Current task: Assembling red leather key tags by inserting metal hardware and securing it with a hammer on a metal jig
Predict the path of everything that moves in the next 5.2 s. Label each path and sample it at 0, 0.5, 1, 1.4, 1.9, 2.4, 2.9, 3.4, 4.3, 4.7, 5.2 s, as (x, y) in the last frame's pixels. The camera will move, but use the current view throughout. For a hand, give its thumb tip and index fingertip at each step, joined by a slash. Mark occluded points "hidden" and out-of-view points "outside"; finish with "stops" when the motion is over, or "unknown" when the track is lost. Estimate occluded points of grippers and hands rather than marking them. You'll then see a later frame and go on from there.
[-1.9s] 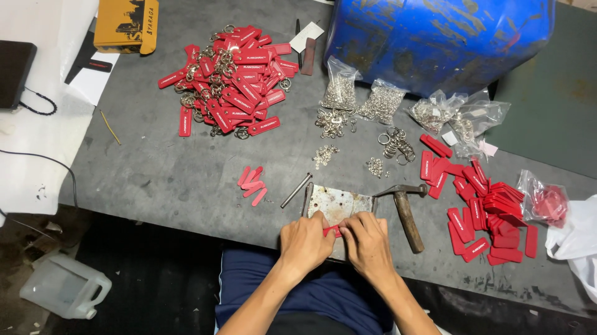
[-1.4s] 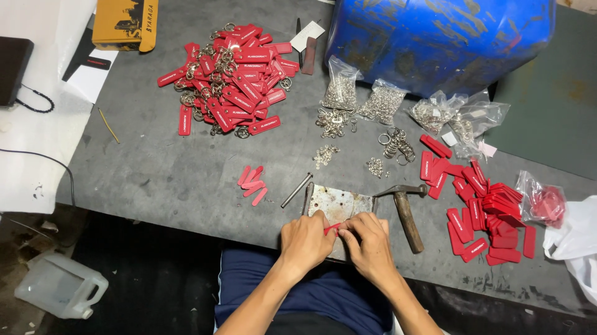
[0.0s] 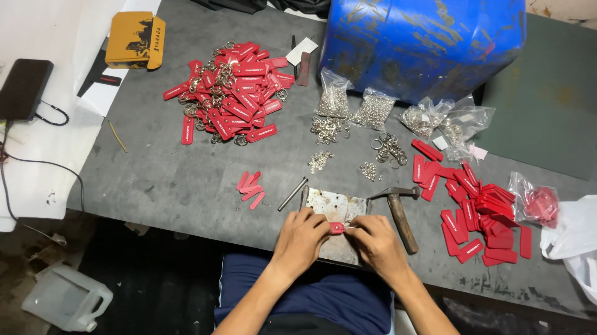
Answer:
red leather key tag with metal ring: (333, 228) (336, 227) (330, 225) (329, 220) (338, 222) (346, 224) (334, 229) (334, 229) (334, 229) (339, 231) (349, 248)
steel rivet setter punch: (293, 194) (293, 194) (293, 194) (293, 187) (326, 203) (335, 214) (338, 216) (343, 211) (291, 178) (285, 189) (285, 189)
wooden-handled hammer: (400, 218) (400, 218) (400, 218) (400, 218) (400, 218) (400, 218) (415, 208) (400, 247) (405, 214) stops
left hand: (330, 232)/(326, 232) (332, 231)/(331, 226) (313, 216)/(318, 203) (285, 196)/(286, 194) (332, 209)/(333, 209) (330, 215)/(340, 215) (328, 216)/(340, 214) (325, 216)/(340, 212) (296, 183)/(292, 179) (336, 223)/(332, 218) (344, 243)/(351, 248)
right hand: (351, 233)/(348, 228) (340, 234)/(341, 222) (338, 232)/(340, 221) (338, 228)/(340, 218) (336, 225)/(338, 216) (344, 222)/(346, 212) (406, 218)/(416, 223) (396, 278)/(402, 281) (406, 230)/(415, 218) (348, 231)/(350, 221) (354, 234)/(346, 235)

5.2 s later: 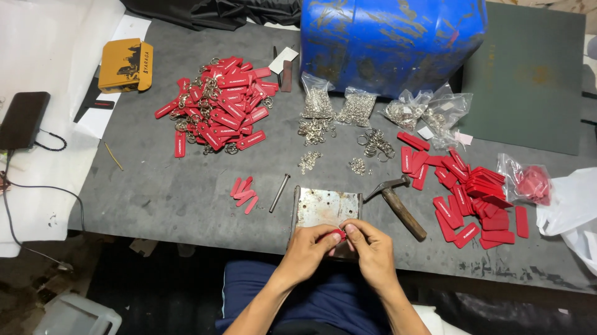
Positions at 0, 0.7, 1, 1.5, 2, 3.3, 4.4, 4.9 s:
red leather key tag with metal ring: (337, 234) (335, 236) (333, 242) (324, 239) (318, 222) (202, 157) stops
red leather tag with white lettering: (445, 211) (445, 211) (445, 211) (445, 211) (445, 211) (445, 211) (440, 209) (395, 214)
left hand: (337, 236)/(345, 241) (339, 239)/(344, 242) (335, 243)/(340, 245) (317, 220)/(320, 223) (288, 213)/(295, 219) (268, 190)/(275, 185) (325, 213)/(331, 210) (330, 212)/(334, 202)
right hand: (348, 227)/(340, 229) (350, 234)/(346, 232) (353, 234)/(346, 235) (325, 246)/(322, 247) (332, 225)/(329, 226) (316, 190)/(311, 187) (434, 216)/(443, 206) (402, 222)/(406, 213)

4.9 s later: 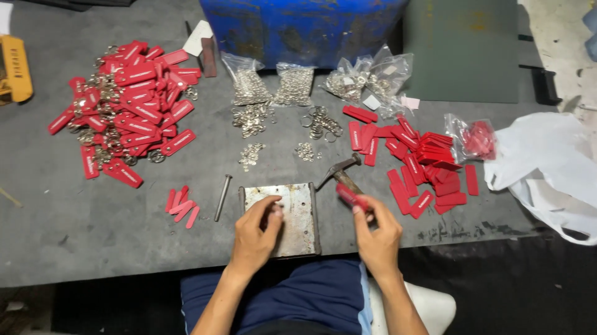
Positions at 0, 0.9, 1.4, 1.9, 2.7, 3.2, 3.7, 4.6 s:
red leather tag with white lettering: (351, 196) (178, 242) (161, 247) (197, 246) (233, 249) (222, 250) (237, 254) (239, 257)
small red leather strip: (192, 217) (188, 222) (202, 227) (217, 233) (248, 247) (254, 242) (262, 255) (254, 252)
left hand: (278, 213)/(282, 200) (178, 244)/(179, 243) (153, 245)/(161, 257) (205, 239)/(212, 238) (241, 246)/(246, 256) (231, 248)/(238, 248) (254, 252)/(253, 256) (247, 251)/(251, 254)
right hand: (356, 208)/(360, 198) (189, 227)/(187, 217) (180, 216)/(184, 218) (218, 239)/(219, 235) (244, 251)/(246, 246) (267, 241)/(267, 246) (261, 256)/(262, 261) (253, 255)/(253, 253)

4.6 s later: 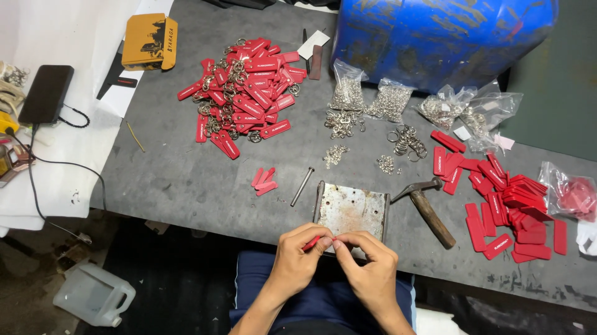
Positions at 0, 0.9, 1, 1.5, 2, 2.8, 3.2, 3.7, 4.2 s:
red leather tag with white lettering: (312, 243) (316, 249) (319, 249) (322, 246) (324, 248) (326, 246) (326, 241) (326, 231) (328, 234)
small red leather strip: (333, 241) (344, 241) (343, 241) (341, 239) (342, 241) (347, 239) (347, 232) (345, 221) (347, 223)
left hand: (331, 237)/(331, 242) (316, 234)/(316, 242) (321, 237)/(323, 243) (327, 246)/(335, 239) (330, 244)/(339, 237) (332, 244)/(341, 238) (332, 237)/(340, 234) (332, 226)/(339, 224) (334, 228)/(340, 226)
right hand: (336, 242)/(335, 241) (356, 239)/(357, 239) (352, 240)/(355, 238) (349, 238)/(352, 238) (350, 238)/(352, 238) (359, 235)/(362, 227) (409, 183)/(408, 182) (405, 169)/(406, 171) (350, 236)/(346, 231)

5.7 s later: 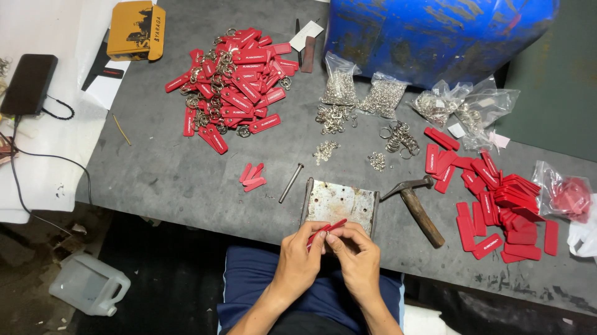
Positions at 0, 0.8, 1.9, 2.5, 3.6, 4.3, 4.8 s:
red leather tag with white lettering: (317, 234) (325, 233) (321, 238) (324, 242) (324, 218) (316, 214) (300, 209)
small red leather strip: (337, 225) (340, 229) (342, 228) (344, 232) (343, 208) (337, 204) (319, 197)
left hand: (323, 232)/(327, 228) (321, 234)/(332, 230) (327, 237)/(333, 235) (329, 237)/(333, 250) (327, 215)/(330, 230) (320, 209)/(324, 221) (303, 204)/(308, 215)
right hand: (329, 237)/(329, 236) (331, 235)/(331, 234) (346, 233)/(342, 228) (347, 234)/(341, 235) (404, 159)/(407, 163) (339, 204)/(336, 204) (356, 135)/(357, 135)

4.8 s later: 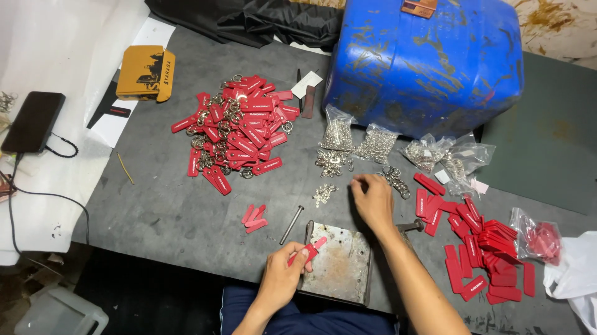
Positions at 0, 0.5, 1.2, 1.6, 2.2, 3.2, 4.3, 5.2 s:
red leather tag with white lettering: (301, 255) (299, 241) (322, 261) (323, 270) (333, 279) (328, 271) stops
small red leather strip: (320, 243) (317, 228) (340, 250) (333, 266) (339, 279) (337, 272) stops
metal key ring with clasp: hidden hidden (345, 256) (349, 264) (355, 276) (352, 274) (351, 269) (349, 268)
left hand: (305, 250)/(310, 261) (302, 238)/(308, 247) (325, 257)/(328, 268) (328, 266)/(330, 277) (331, 276)/(330, 292) (330, 270)/(323, 268) stops
right hand: (353, 181)/(353, 181) (345, 186)/(348, 184) (344, 256)/(342, 251) (336, 271)/(339, 272) (341, 279)/(342, 273) (344, 275)/(340, 270) (341, 270)/(346, 264) (353, 227)/(353, 228)

